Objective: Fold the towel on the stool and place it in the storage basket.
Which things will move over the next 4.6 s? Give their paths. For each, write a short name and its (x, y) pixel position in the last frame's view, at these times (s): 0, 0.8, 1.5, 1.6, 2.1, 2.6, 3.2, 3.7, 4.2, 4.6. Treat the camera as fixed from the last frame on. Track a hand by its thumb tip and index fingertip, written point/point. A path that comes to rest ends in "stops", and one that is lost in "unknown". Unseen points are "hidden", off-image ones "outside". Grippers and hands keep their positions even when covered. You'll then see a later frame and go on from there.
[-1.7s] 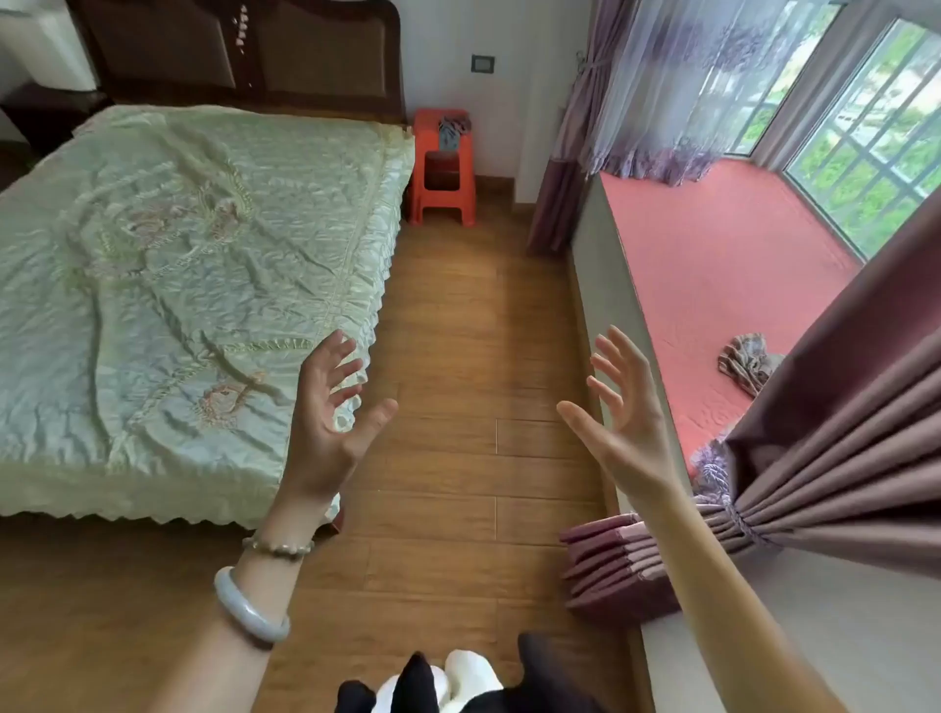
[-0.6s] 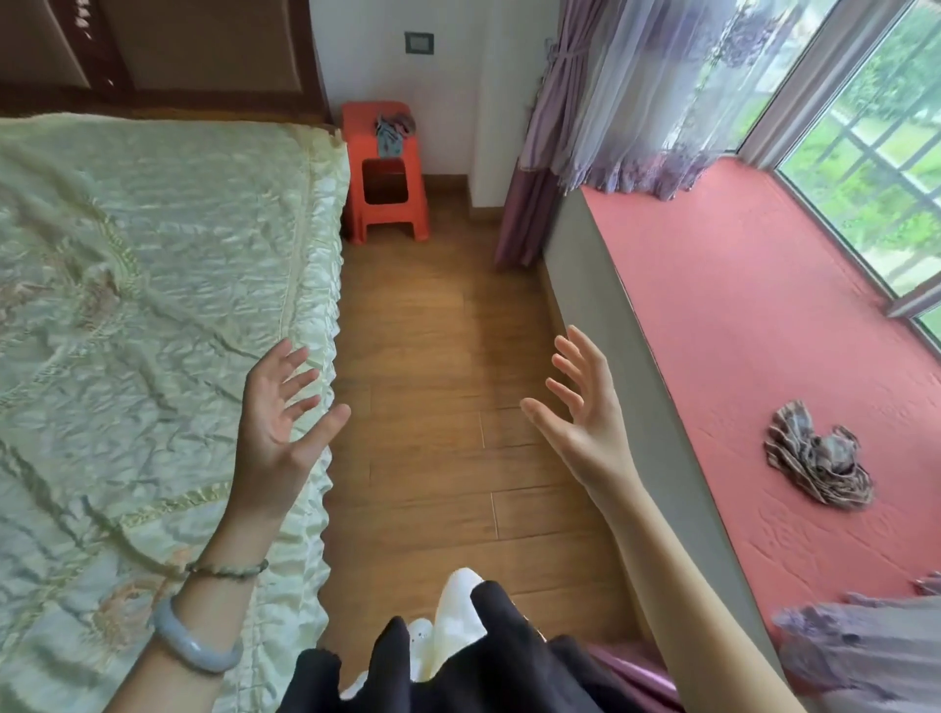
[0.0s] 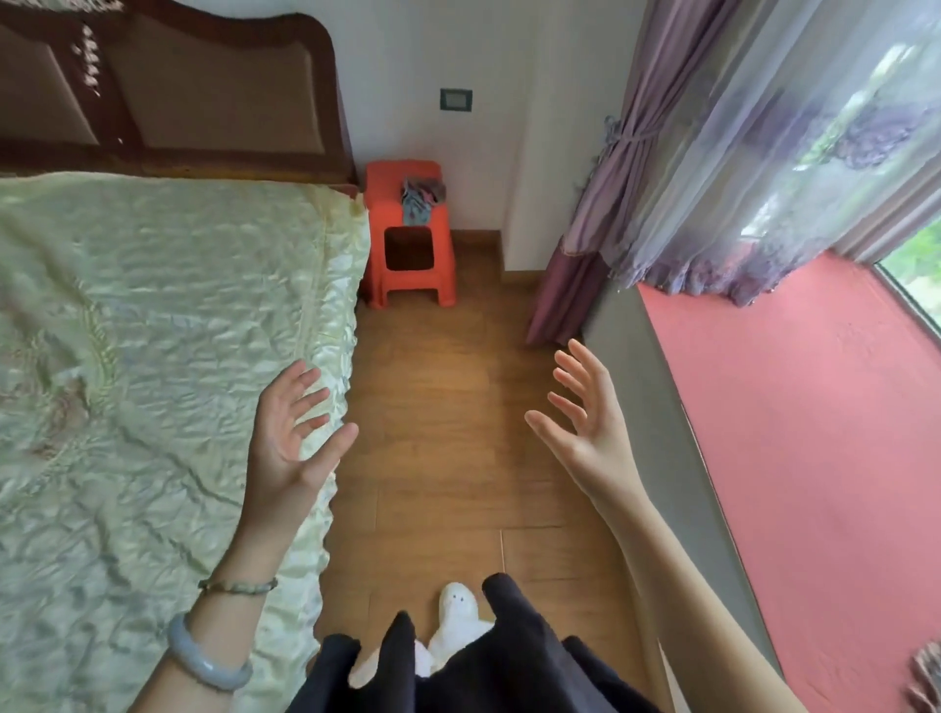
red and blue polka-dot towel: (421, 200) (421, 200) (421, 200) (421, 200) (421, 200) (421, 200) (421, 189) (398, 103) (397, 20) (396, 2)
left hand: (356, 429)/(314, 359) (345, 114)/(322, 85) (382, 60)/(363, 48) (386, 60)/(368, 49) (390, 104)/(377, 94) (402, 190)/(401, 190) (406, 187)/(406, 189) (394, 73)/(394, 74) outside outside
right hand: (528, 414)/(567, 342) (437, 133)/(463, 96) (438, 58)/(452, 46) (440, 58)/(452, 44) (433, 98)/(437, 88) (432, 170)/(430, 169) (420, 187)/(417, 187) (414, 78)/(412, 80) outside outside

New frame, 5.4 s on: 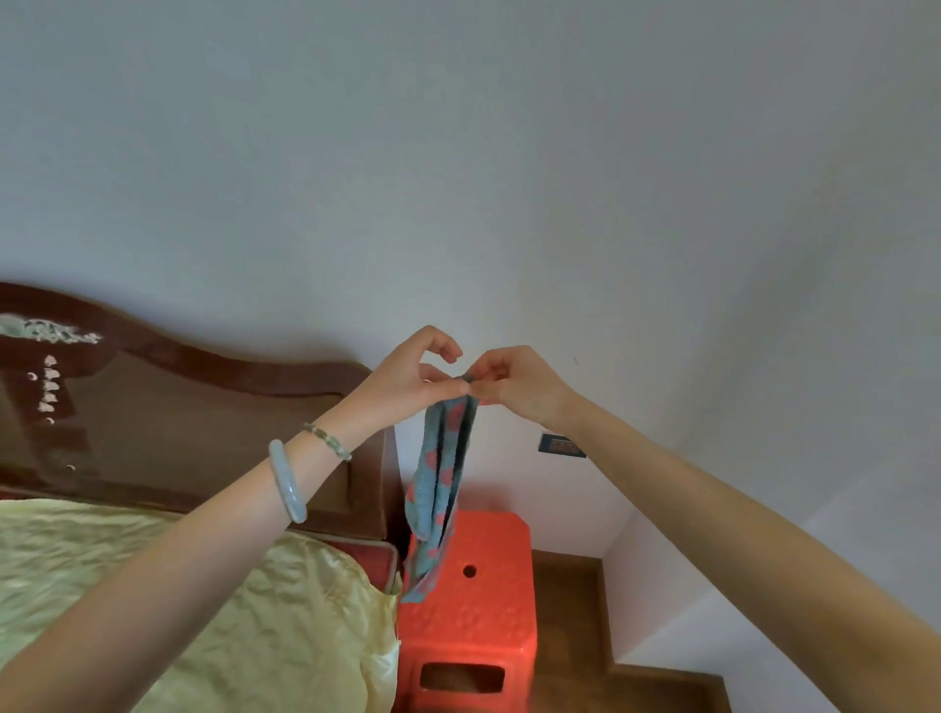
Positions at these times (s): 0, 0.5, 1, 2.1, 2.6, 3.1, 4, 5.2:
red and blue polka-dot towel: (438, 485) (500, 444) (487, 445) (486, 512) (477, 514) (469, 559) (470, 557) (477, 514)
left hand: (468, 385)/(460, 358) (440, 454)/(435, 454) (410, 384)/(423, 375) (421, 442)/(427, 437) (433, 442)/(438, 442) (417, 579)/(423, 576) (415, 599)/(419, 594) (428, 493)/(434, 485)
right hand: (467, 390)/(461, 386) (531, 346)/(529, 341) (605, 363)/(592, 355) (570, 448)/(561, 444) (544, 449)/(534, 444) (523, 602)/(514, 593) (528, 618)/(521, 606) (541, 508)/(537, 494)

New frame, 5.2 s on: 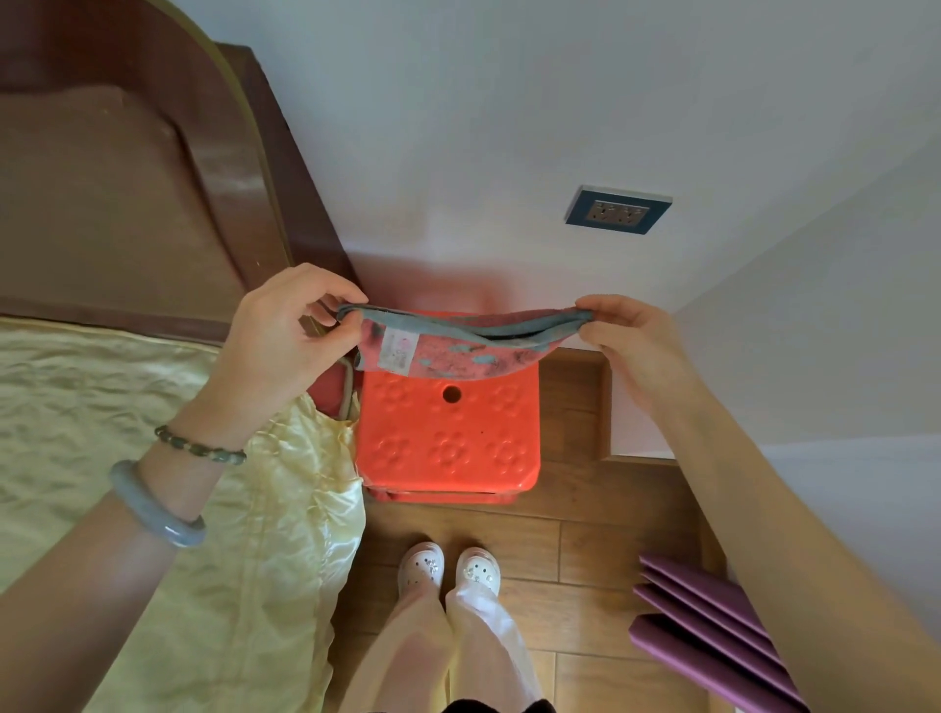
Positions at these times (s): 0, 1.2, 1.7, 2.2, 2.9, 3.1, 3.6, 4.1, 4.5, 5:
red and blue polka-dot towel: (459, 344) (462, 345) (460, 354) (459, 459) (459, 434) (459, 434) (456, 431) (454, 427) (424, 425) (412, 438)
left hand: (353, 315)/(364, 298) (344, 303)/(355, 295) (359, 385)/(364, 376) (369, 527)/(376, 522) (388, 397)/(389, 390) (401, 391)/(380, 371) (541, 491)/(537, 460) (522, 472)/(519, 471) (406, 451)/(392, 449) (369, 457)/(360, 456)
right hand: (579, 333)/(573, 307) (576, 308)/(581, 306) (568, 374)/(568, 370) (558, 537)/(552, 532) (535, 401)/(542, 408) (533, 390)/(537, 390) (530, 407)/(537, 409) (526, 401)/(527, 399) (421, 395)/(430, 373) (378, 395)/(387, 383)

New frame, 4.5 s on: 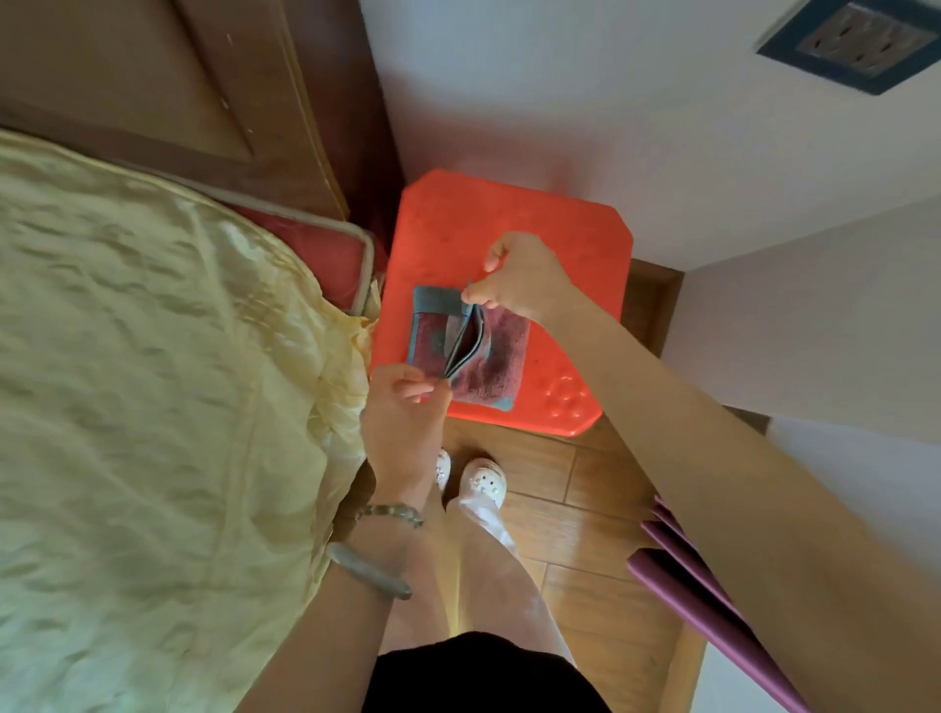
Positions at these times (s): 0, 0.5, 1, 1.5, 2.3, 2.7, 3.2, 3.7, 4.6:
red and blue polka-dot towel: (470, 347) (448, 358) (457, 346) (457, 346) (564, 376) hidden hidden hidden hidden
left hand: (442, 379)/(425, 375) (389, 374)/(377, 369) (411, 363)/(412, 331) (432, 344)/(414, 327) (467, 432)/(497, 334) unknown
right hand: (471, 303)/(489, 275) (408, 293)/(424, 279) (496, 377)/(497, 334) (478, 359)/(490, 348) (636, 409)/(641, 336) unknown

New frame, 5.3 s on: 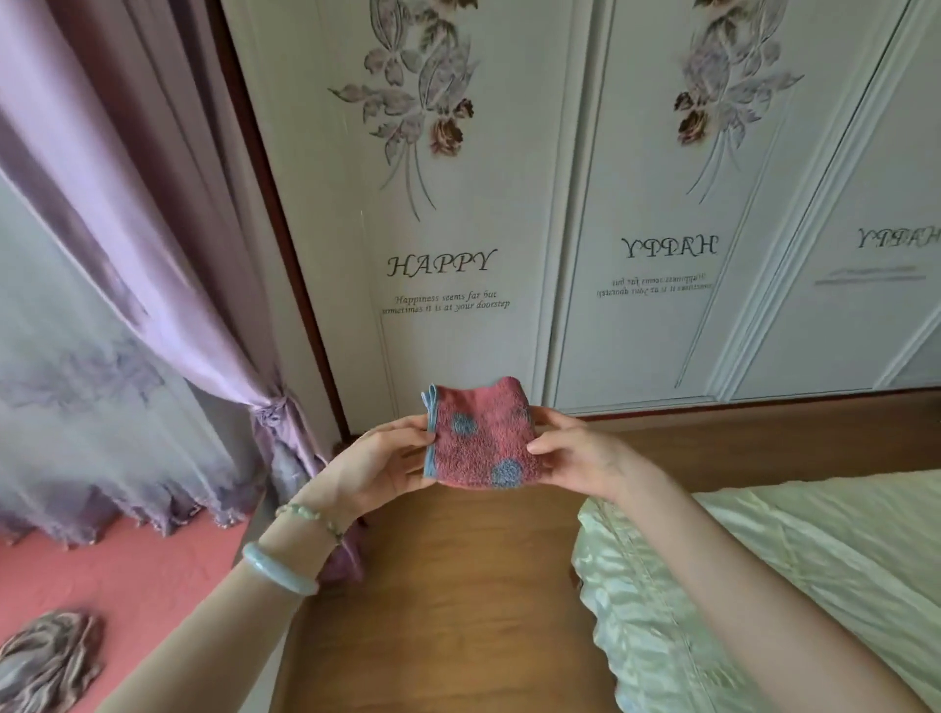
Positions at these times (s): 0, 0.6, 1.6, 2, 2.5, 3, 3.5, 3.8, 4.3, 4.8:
red and blue polka-dot towel: (482, 434) (555, 292) (659, 227) (748, 231) (864, 218) outside outside outside outside outside
left hand: (436, 441)/(453, 427) (527, 288)/(536, 291) (639, 222)/(652, 223) (727, 228)/(742, 230) (843, 218)/(860, 219) outside outside outside outside outside
right hand: (525, 457)/(507, 419) (580, 304)/(570, 285) (668, 231)/(675, 229) (754, 231)/(761, 233) (874, 223)/(877, 210) outside outside outside outside outside

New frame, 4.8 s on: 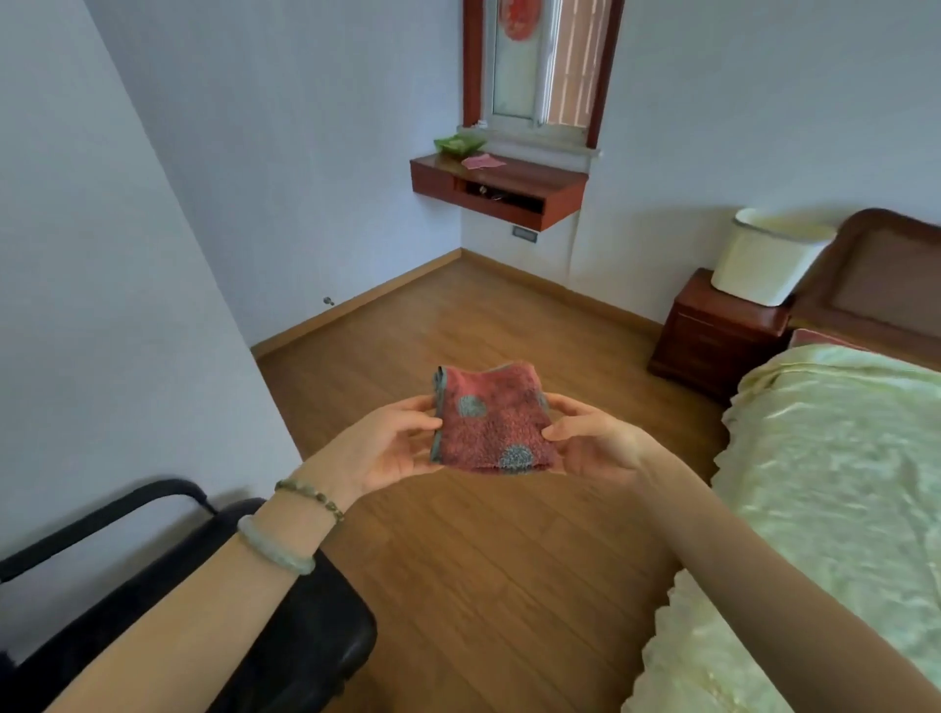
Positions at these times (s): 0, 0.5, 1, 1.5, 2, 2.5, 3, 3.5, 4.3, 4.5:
red and blue polka-dot towel: (493, 419) (581, 310) (656, 235) (694, 192) (735, 179) (774, 171) (793, 166) (793, 186) (751, 268) (745, 277)
left hand: (443, 430)/(461, 402) (547, 313)/(561, 303) (628, 242)/(640, 238) (674, 195)/(685, 198) (716, 187)/(725, 188) (755, 176)/(764, 177) (776, 169)/(783, 170) (778, 189)/(783, 190) (735, 265)/(735, 271) (729, 273)/(731, 276)
right hand: (541, 443)/(517, 402) (611, 332)/(597, 315) (679, 252)/(668, 242) (710, 206)/(706, 207) (747, 188)/(743, 190) (789, 179)/(782, 182) (806, 176)/(804, 175) (804, 193)/(803, 192) (767, 268)/(763, 266) (761, 277)/(756, 277)

